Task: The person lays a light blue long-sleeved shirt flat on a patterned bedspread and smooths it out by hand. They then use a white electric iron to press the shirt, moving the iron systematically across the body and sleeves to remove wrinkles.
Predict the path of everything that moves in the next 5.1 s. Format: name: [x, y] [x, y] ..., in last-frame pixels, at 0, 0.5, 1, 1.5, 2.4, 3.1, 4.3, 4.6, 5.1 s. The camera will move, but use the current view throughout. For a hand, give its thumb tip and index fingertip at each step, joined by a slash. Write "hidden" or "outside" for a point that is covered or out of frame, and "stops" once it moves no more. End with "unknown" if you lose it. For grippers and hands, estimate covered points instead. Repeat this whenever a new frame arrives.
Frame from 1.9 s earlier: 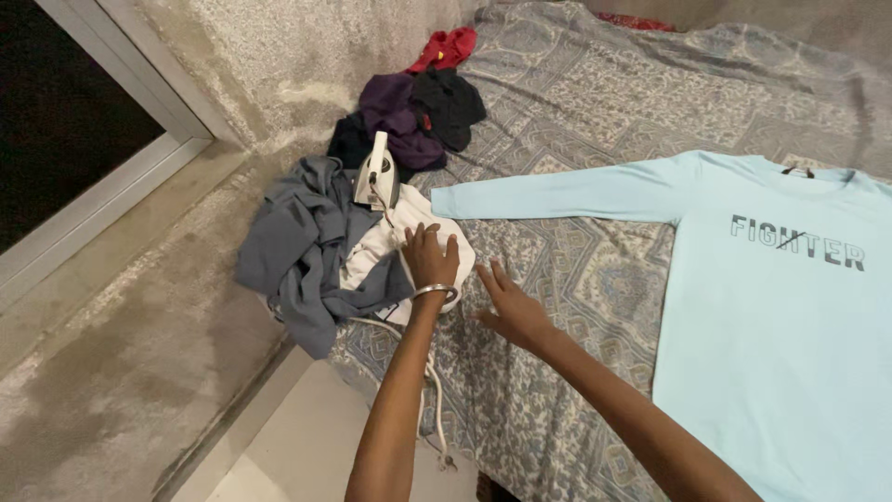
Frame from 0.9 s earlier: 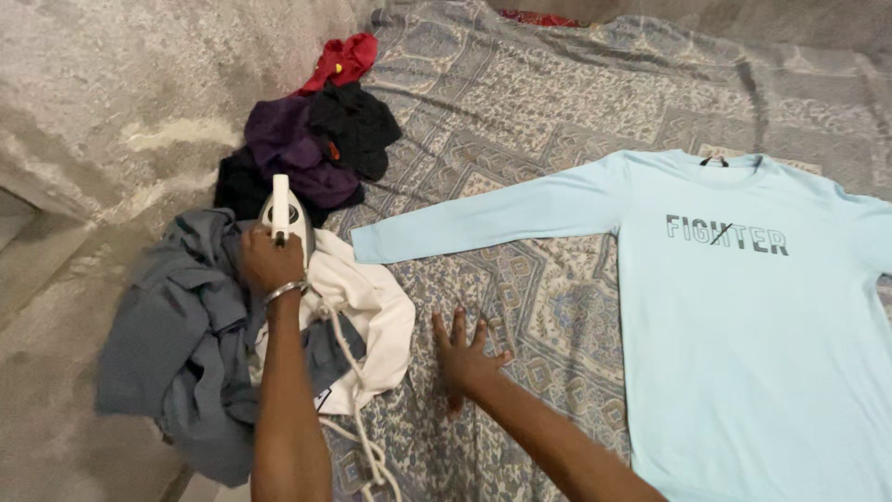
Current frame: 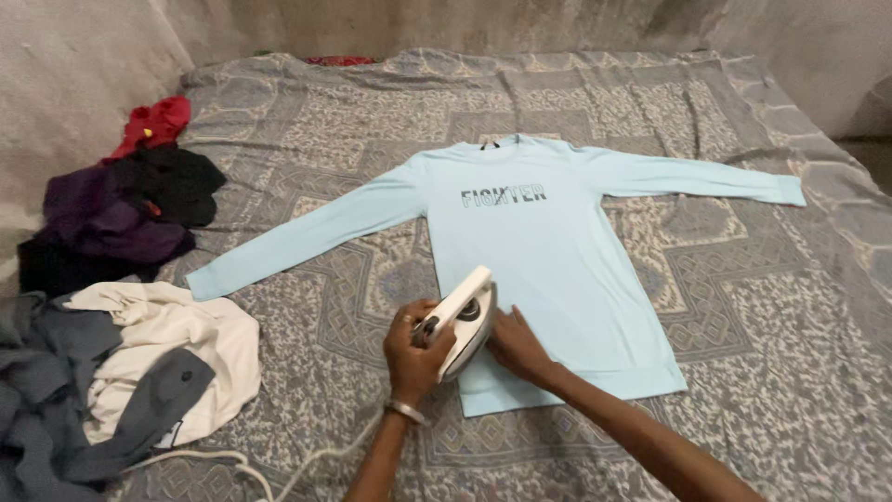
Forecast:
white electric iron: [461, 323] [530, 326] [521, 309] [464, 267] [523, 342] [531, 300] [589, 327] [617, 351] [601, 325]
left hand: [448, 325]/[434, 310] [521, 347]/[506, 318] [512, 305]/[499, 280] [455, 266]/[444, 244] [510, 354]/[502, 330] [524, 300]/[506, 290] [572, 330]/[566, 316] [597, 357]/[590, 340] [581, 327]/[573, 316]
right hand: [487, 340]/[482, 312] [549, 334]/[558, 307] [537, 358]/[551, 312] [529, 377]/[525, 336] [571, 340]/[584, 314] [570, 347]/[584, 314] [687, 346]/[691, 326] [696, 349]/[701, 326] [652, 361]/[648, 341]

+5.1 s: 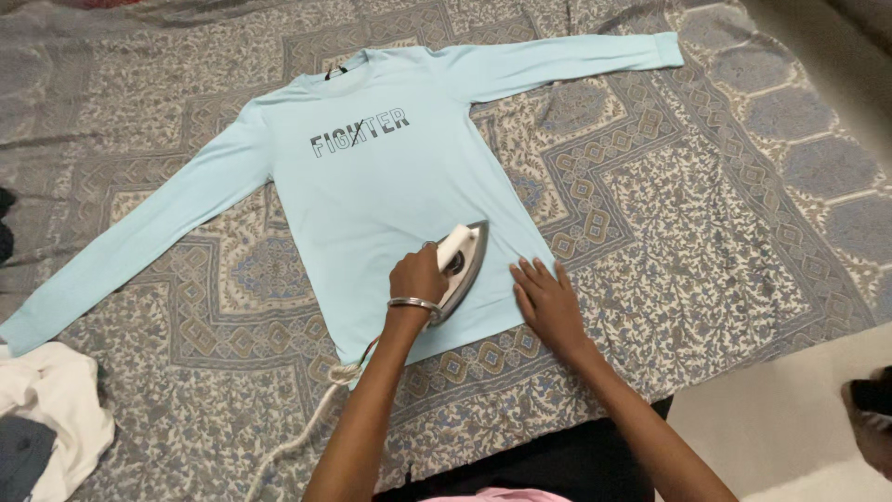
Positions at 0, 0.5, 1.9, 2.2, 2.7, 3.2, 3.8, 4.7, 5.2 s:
white electric iron: [456, 266] [502, 275] [478, 246] [479, 241] [469, 198] [472, 245] [462, 261] [476, 238] [335, 263]
left hand: [443, 270]/[434, 260] [488, 278]/[478, 264] [466, 248]/[458, 231] [459, 244]/[459, 229] [459, 196]/[446, 187] [461, 240]/[448, 229] [455, 250]/[441, 224] [489, 229]/[481, 222] [335, 249]/[329, 247]
right hand: [518, 288]/[514, 267] [545, 277]/[550, 257] [541, 280]/[550, 254] [528, 288]/[532, 261] [533, 287]/[537, 261] [533, 283]/[538, 259] [524, 263]/[535, 259] [540, 242]/[540, 213] [538, 242]/[538, 217]

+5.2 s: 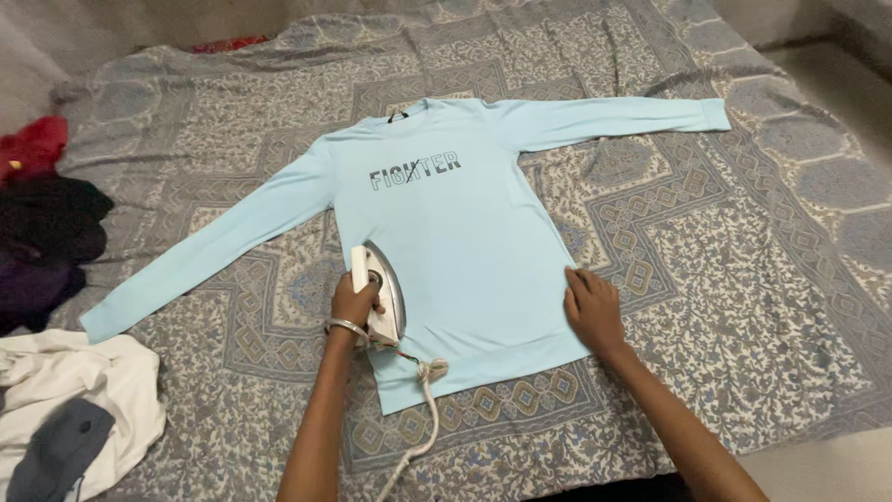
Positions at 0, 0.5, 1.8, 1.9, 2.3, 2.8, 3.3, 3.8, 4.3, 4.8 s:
white electric iron: [375, 294] [489, 316] [385, 355] [371, 359] [453, 337] [557, 329] [448, 356] [337, 400] [442, 369] [443, 344]
left hand: [377, 281]/[371, 279] [503, 310]/[495, 298] [389, 354]/[382, 343] [374, 359]/[367, 351] [463, 337]/[447, 312] [574, 332]/[555, 314] [461, 360]/[447, 341] [339, 398]/[332, 389] [459, 362]/[452, 353] [450, 324]/[443, 324]
right hand: [568, 291]/[569, 268] [575, 289]/[575, 273] [567, 291]/[582, 273] [566, 292]/[580, 273] [579, 281]/[580, 275] [582, 290]/[588, 278] [577, 296]/[585, 282] stops

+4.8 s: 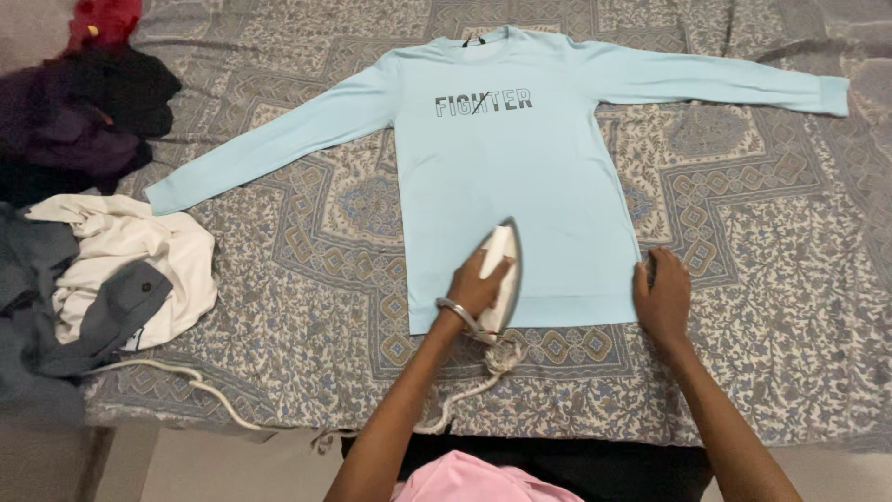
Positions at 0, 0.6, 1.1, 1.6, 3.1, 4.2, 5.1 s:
white electric iron: [498, 279] outside [498, 267] [533, 272] [457, 293] [432, 300] [610, 284]
left hand: [510, 260]/[500, 260] [88, 494]/outside [515, 258]/[498, 245] [554, 254]/[540, 261] [472, 276]/[465, 272] [437, 289]/[433, 291] [638, 277]/[616, 279]
right hand: [641, 264]/[654, 247] [630, 265]/[647, 245] [584, 263]/[597, 237] [579, 265]/[592, 239] [584, 265]/[596, 240] [626, 268]/[634, 236] [659, 258]/[672, 243]

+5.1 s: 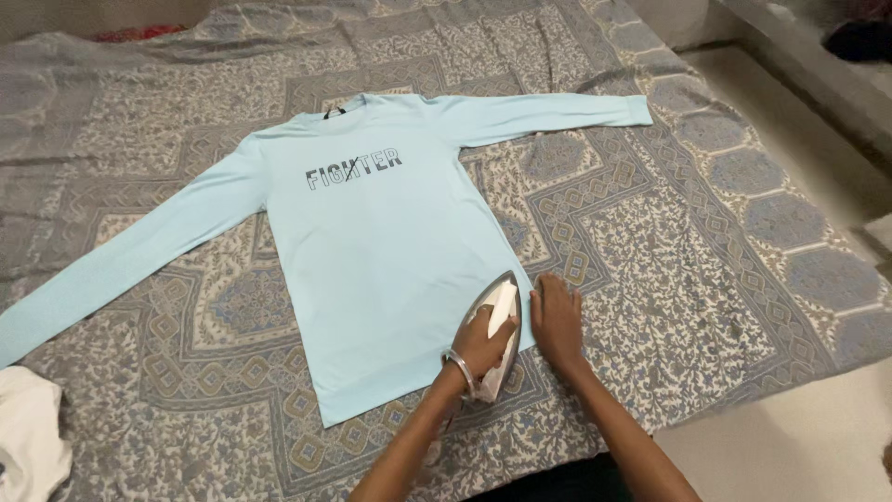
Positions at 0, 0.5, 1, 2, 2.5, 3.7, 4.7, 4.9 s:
white electric iron: [496, 333] [421, 340] [354, 372] [490, 325] [502, 321] [408, 321] [374, 339] [372, 338]
left hand: [516, 322]/[502, 326] [429, 322]/[420, 323] [352, 356]/[347, 361] [501, 306]/[494, 311] [519, 293]/[506, 289] [410, 288]/[398, 288] [375, 308]/[360, 310] [372, 308]/[358, 313]
right hand: [535, 295]/[543, 279] [529, 303]/[544, 279] [532, 302]/[543, 282] [543, 298]/[539, 279] [532, 305]/[530, 280] [501, 323]/[515, 302] [465, 328]/[471, 294] [465, 328]/[471, 294]

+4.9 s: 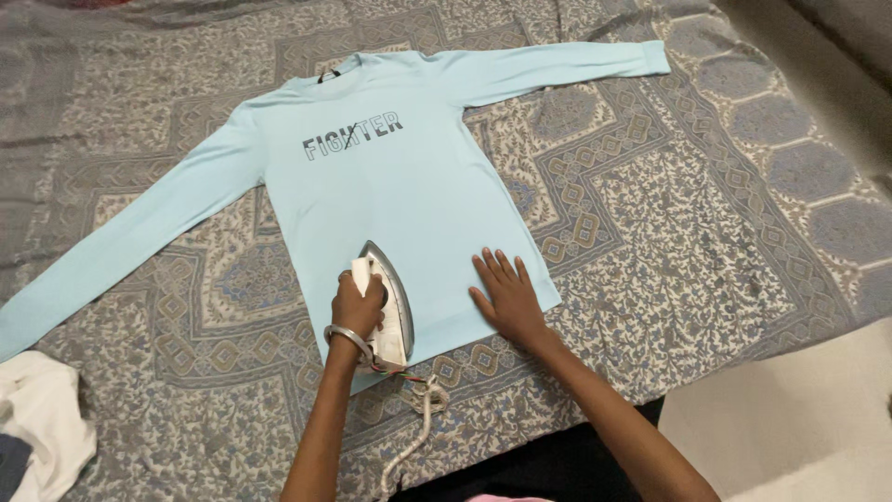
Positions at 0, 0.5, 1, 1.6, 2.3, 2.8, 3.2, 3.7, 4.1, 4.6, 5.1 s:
right hand: [474, 290]/[478, 256] [473, 290]/[476, 256] [472, 289]/[479, 253] [472, 290]/[484, 252] [472, 289]/[483, 253] [473, 292]/[484, 254] [473, 291]/[485, 254] [473, 293]/[484, 255] [473, 293]/[485, 256] [475, 293]/[482, 255] [515, 281]/[526, 244]

